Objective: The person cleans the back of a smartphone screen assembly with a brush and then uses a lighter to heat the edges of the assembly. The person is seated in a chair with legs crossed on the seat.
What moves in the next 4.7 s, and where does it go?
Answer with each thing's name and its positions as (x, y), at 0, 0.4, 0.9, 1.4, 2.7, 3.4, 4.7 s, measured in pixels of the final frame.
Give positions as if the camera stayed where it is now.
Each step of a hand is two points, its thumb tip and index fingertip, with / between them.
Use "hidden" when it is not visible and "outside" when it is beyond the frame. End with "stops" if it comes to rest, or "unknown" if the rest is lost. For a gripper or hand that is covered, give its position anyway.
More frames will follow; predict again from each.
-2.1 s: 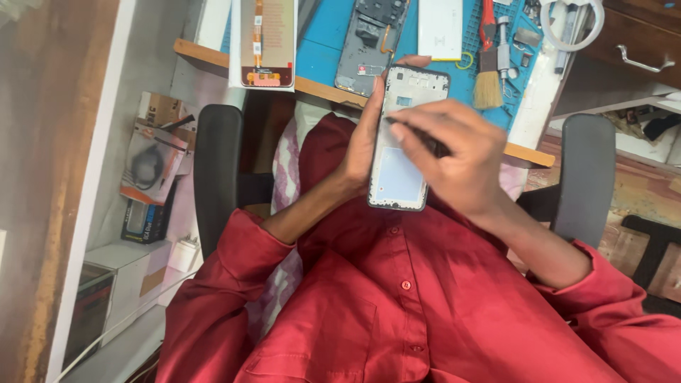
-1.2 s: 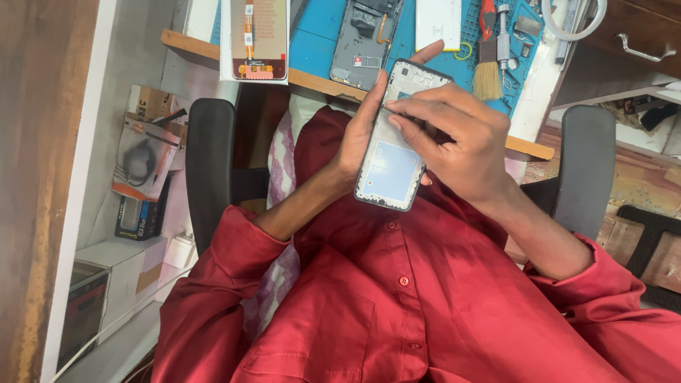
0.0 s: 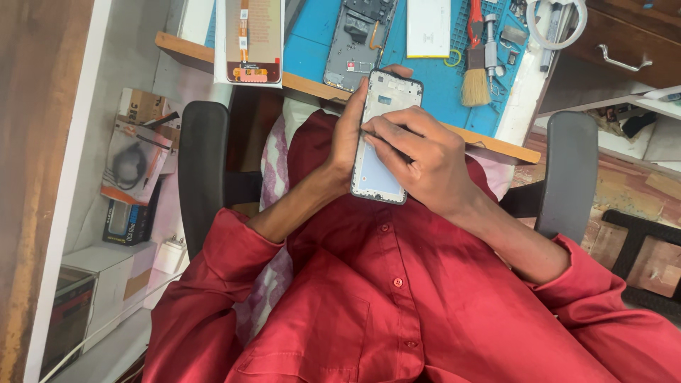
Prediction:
silver phone midframe: (386, 136) (386, 136) (383, 132) (378, 124) (376, 117) (377, 118) (383, 125)
thin black scraping tool: (392, 148) (391, 149) (383, 161) (378, 179) hidden (391, 161) (389, 156)
left hand: (363, 76)/(405, 74) (362, 77)/(405, 74) (356, 74)/(400, 73) (349, 64)/(395, 60) (344, 59)/(392, 52) (346, 59)/(397, 54) (355, 65)/(406, 65)
right hand: (371, 140)/(372, 126) (372, 147)/(370, 133) (365, 159)/(361, 146) (361, 182)/(353, 168) (364, 174)/(348, 164) (375, 160)/(358, 157) (385, 176)/(358, 177)

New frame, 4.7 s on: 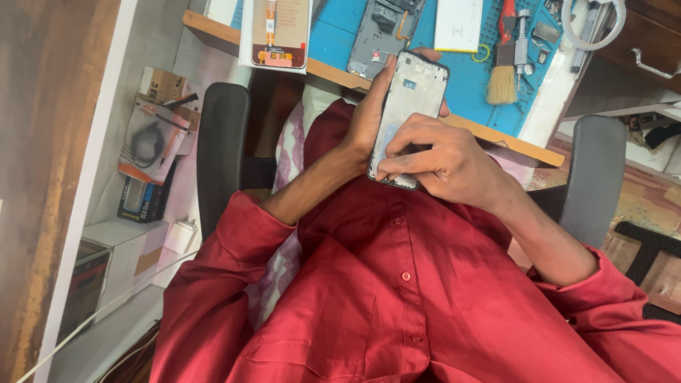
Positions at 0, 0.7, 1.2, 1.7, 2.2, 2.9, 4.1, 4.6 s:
silver phone midframe: (409, 119) (407, 119) (404, 118) (404, 116) (397, 109) (392, 108) (395, 91) (404, 97)
red-handled paintbrush: (507, 41) (507, 41) (507, 41) (507, 41) (507, 41) (507, 41) (510, 38) (511, 72)
left hand: (386, 56)/(437, 59) (385, 56)/(437, 56) (384, 56)/(434, 57) (382, 53)/(432, 54) (369, 47)/(425, 38) (365, 42)/(417, 40) (368, 49)/(427, 45) (383, 51)/(439, 53)
right hand: (407, 170)/(381, 170) (402, 172)/(378, 172) (417, 163)/(391, 164) (438, 144)/(405, 150) outside outside (495, 86)/(512, 82) (461, 139)/(451, 93)

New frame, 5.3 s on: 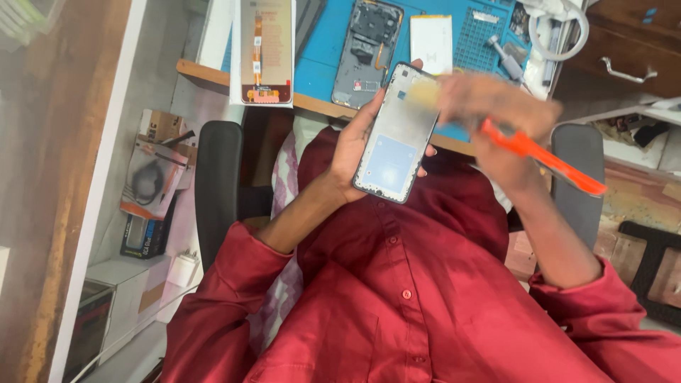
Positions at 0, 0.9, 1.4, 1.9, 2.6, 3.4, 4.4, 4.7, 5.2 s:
silver phone midframe: (398, 133) (405, 149) (407, 140) (394, 134) (400, 110) (364, 91) (376, 104) (387, 96) (364, 98)
red-handled paintbrush: (500, 135) (494, 154) (491, 109) (514, 95) (466, 149) (458, 136) (438, 158) (436, 192) (443, 165)
left hand: (377, 88)/(424, 80) (389, 105)/(419, 80) (384, 102)/(414, 77) (365, 95)/(397, 59) (389, 97)/(407, 40) (322, 58)/(348, 12) (349, 73)/(369, 32) (354, 71)/(373, 30) (326, 74)/(345, 27)
right hand: (464, 106)/(445, 107) (453, 106)/(448, 102) (450, 95)/(456, 83) (469, 85)/(477, 74) (425, 132)/(428, 120) (413, 134)/(410, 124) (390, 160)/(380, 154) (390, 170)/(384, 161) (388, 164)/(388, 148)

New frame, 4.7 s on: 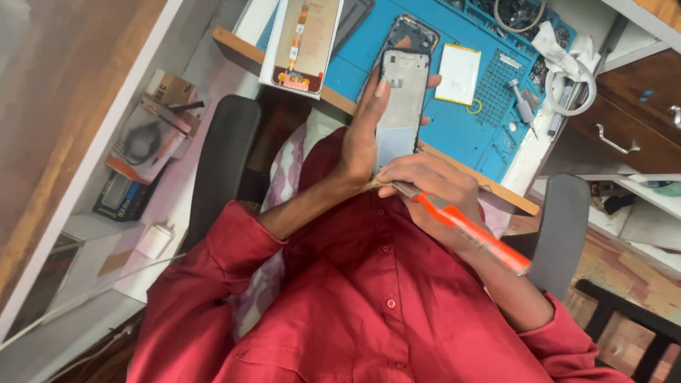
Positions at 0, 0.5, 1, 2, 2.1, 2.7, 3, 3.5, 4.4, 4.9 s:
silver phone midframe: (400, 112) (380, 110) (379, 110) (379, 116) (384, 119) (416, 148) (417, 161) (405, 144) (394, 129) (380, 114)
red-handled paintbrush: (438, 212) (450, 186) (475, 179) (451, 185) (443, 178) (471, 174) (450, 191) (431, 233) (457, 217) (531, 155)
left hand: (374, 82)/(396, 47) (348, 81)/(371, 39) (341, 79)/(368, 33) (353, 85)/(375, 46) (359, 86)/(383, 45) (401, 115)/(435, 96) (405, 113)/(438, 89) (380, 92)/(428, 81) (373, 82)/(416, 69) (353, 68)/(405, 71)
right hand: (393, 183)/(389, 174) (392, 177)/(394, 162) (422, 158)/(425, 147) (417, 165)/(411, 153) (413, 167)/(414, 156) (454, 128)/(457, 119) (440, 132)/(446, 122) (405, 192)/(390, 173) (419, 204)/(403, 193) (492, 140)/(479, 132)

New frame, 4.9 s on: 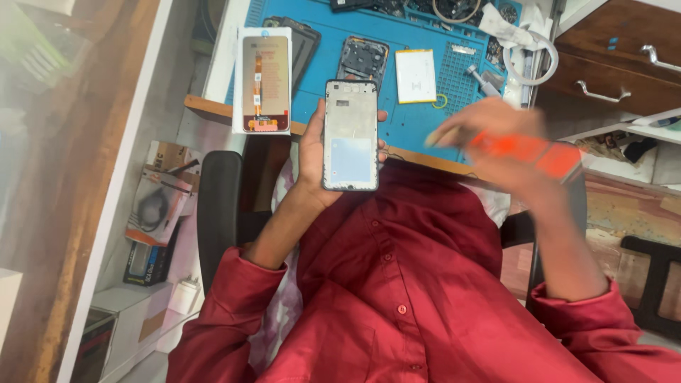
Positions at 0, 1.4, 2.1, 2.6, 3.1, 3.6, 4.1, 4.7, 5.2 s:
silver phone midframe: (351, 135) (396, 135) (399, 140) (418, 131) (411, 139) (374, 110) (350, 107) (362, 114) (357, 110)
red-handled paintbrush: (498, 146) (461, 81) stops
black and red glue tube: hidden hidden hidden hidden hidden hidden hidden (409, 79) (385, 113)
left hand: (317, 100)/(366, 92) (369, 118)/(365, 108) (361, 131)/(365, 129) (391, 155)/(391, 153) (399, 155)/(404, 139) (382, 128)/(366, 110) (355, 108)/(343, 69) (377, 112)/(389, 112) (375, 120)/(374, 124)
right hand: (458, 139)/(443, 134) (423, 140)/(419, 139) (420, 144)/(414, 143) (444, 131)/(437, 137) (427, 140)/(420, 145) (443, 70)/(443, 59) outside (439, 108)/(429, 89) (405, 139)/(394, 127)

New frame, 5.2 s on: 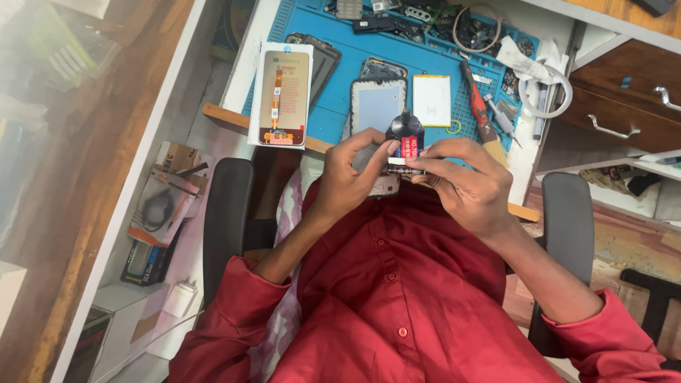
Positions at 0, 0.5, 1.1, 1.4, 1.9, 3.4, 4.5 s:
silver phone midframe: (377, 136) (391, 144) (388, 145) (387, 145) (394, 148) (404, 161) (350, 116)
black and red glue tube: (405, 141) (424, 144) (429, 149) (418, 152) (415, 152) (422, 153) (530, 112)
left hand: (395, 147)/(393, 151) (413, 172)/(405, 152) (413, 182)/(404, 149) (411, 172)/(395, 173) (408, 166)/(397, 177) (411, 170)/(420, 167) (395, 142)/(397, 127)
right hand: (424, 169)/(415, 158) (427, 162)/(425, 149) (435, 157)/(427, 153) (426, 166)/(410, 175) (422, 172)/(415, 159) (421, 178)/(422, 140) (545, 102)/(530, 93)

